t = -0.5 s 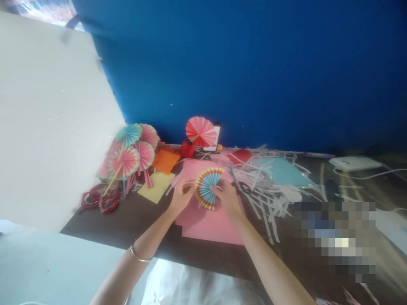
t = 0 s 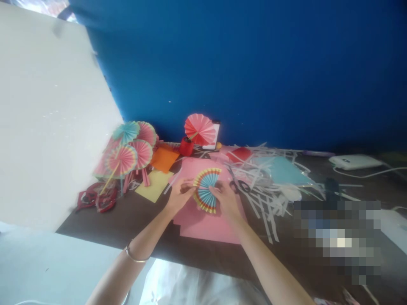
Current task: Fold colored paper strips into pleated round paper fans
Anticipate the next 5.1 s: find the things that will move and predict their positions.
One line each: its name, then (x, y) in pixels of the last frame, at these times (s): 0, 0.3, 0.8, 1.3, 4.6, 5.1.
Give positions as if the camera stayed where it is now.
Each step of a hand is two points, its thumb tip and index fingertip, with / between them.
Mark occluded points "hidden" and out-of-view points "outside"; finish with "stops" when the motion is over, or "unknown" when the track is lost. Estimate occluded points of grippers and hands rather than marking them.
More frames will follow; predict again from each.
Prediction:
thin roll of white tape: hidden hidden hidden hidden (221, 191) (214, 182)
left hand: (197, 187)/(193, 180) (193, 185)/(189, 179) (189, 182)/(185, 178) (170, 179)/(173, 176) (212, 189)/(213, 189) (203, 182)/(205, 180)
right hand: (210, 185)/(212, 182) (208, 187)/(213, 180) (213, 185)/(215, 183) (217, 187)/(217, 184) (237, 182)/(233, 183) (236, 180)/(235, 173)

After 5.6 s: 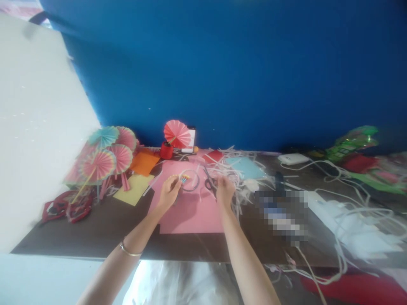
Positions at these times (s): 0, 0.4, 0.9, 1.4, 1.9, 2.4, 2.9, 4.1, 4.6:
thin roll of white tape: (189, 180) (193, 181) (192, 180) (189, 178) (187, 181) (190, 177) (188, 180) (169, 167) (153, 168)
left hand: (181, 181)/(182, 183) (183, 182)/(186, 182) (182, 182)/(184, 181) (184, 184)/(183, 179) (186, 188)/(188, 185) (184, 185)/(180, 173) (181, 183)/(182, 181) (174, 181)/(178, 175) (159, 178)/(163, 170)
right hand: (219, 174)/(213, 176) (207, 178)/(201, 177) (201, 179)/(199, 177) (203, 180)/(201, 175) (195, 186)/(194, 177) (199, 180)/(202, 176) (200, 182)/(198, 178) (191, 181)/(190, 182) (176, 176)/(177, 178)

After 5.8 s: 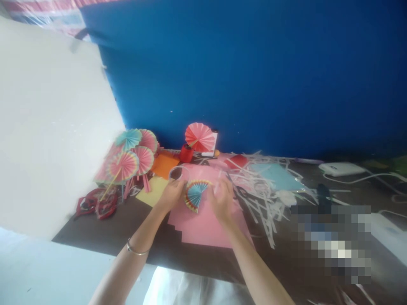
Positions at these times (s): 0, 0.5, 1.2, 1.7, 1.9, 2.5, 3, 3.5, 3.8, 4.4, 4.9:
blue pleated paper fan with yellow edge: (196, 195) (198, 195) (199, 195) (198, 196) (198, 195) (199, 193) (197, 184) (199, 194) (199, 194) (200, 187) (188, 187)
thin roll of white tape: (177, 175) (186, 178) (185, 186) (173, 179) (170, 180) stops
left hand: (183, 187)/(187, 184) (191, 193)/(195, 190) (193, 192)/(194, 195) (181, 186)/(181, 179) (186, 191)/(186, 189) (191, 189)/(187, 184) (189, 185)/(187, 182) (192, 192)/(191, 182) (192, 188)/(192, 188) (196, 189)/(183, 175) (184, 180)/(172, 173)
right hand: (212, 185)/(213, 180) (202, 194)/(195, 191) (200, 196)/(194, 193) (202, 191)/(208, 174) (197, 197)/(204, 176) (203, 193)/(215, 175) (193, 201)/(190, 187) (203, 193)/(211, 177) (206, 191)/(219, 174) unknown

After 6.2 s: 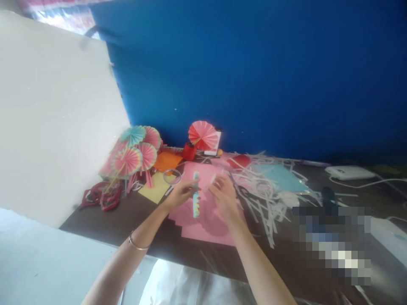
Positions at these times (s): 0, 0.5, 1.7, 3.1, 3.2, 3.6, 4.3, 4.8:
blue pleated paper fan with yellow edge: (196, 194) (198, 196) (199, 197) (198, 200) (199, 201) (200, 203) (201, 202) (198, 196)
left hand: (197, 191)/(200, 180) (200, 199)/(202, 181) (200, 201)/(201, 180) (201, 198)/(203, 182) (202, 199)/(203, 182) (204, 201)/(203, 181) (204, 202)/(203, 180) (201, 195)/(198, 176)
right hand: (210, 185)/(216, 178) (204, 189)/(209, 177) (201, 190)/(202, 181) (206, 186)/(207, 184) (207, 185)/(207, 184) (208, 183)/(209, 184) (210, 182)/(213, 180) (212, 190)/(212, 188)

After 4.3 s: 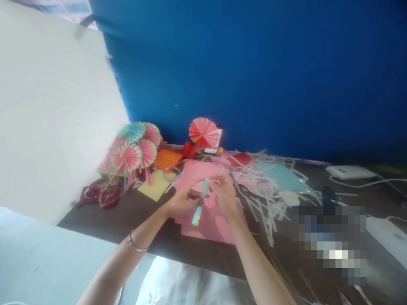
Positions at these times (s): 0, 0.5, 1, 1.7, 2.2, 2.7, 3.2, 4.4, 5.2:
blue pleated paper fan with yellow edge: (201, 201) (199, 195) (197, 192) (197, 190) (197, 188) (196, 188) (196, 188) (198, 192) (199, 193)
left hand: (204, 201)/(203, 178) (201, 193)/(198, 174) (198, 190)/(195, 172) (197, 189)/(193, 171) (192, 188)/(192, 170) (192, 187)/(193, 171) (192, 188)/(193, 171) (198, 188)/(195, 174) (199, 190)/(198, 173)
right hand: (211, 181)/(214, 178) (213, 188)/(213, 186) (205, 189)/(205, 189) (205, 189)/(202, 188) (206, 191)/(201, 188) (207, 187)/(205, 188) (206, 188)/(205, 188) (212, 182)/(215, 174) (205, 188)/(200, 187)

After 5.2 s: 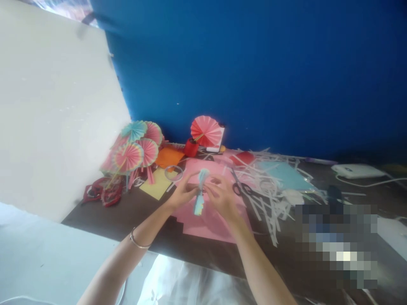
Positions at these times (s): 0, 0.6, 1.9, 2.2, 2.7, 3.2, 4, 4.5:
left hand: (202, 189)/(200, 171) (202, 188)/(200, 172) (202, 187)/(198, 175) (202, 188)/(200, 177) (202, 189)/(200, 180) (204, 192)/(205, 181) stops

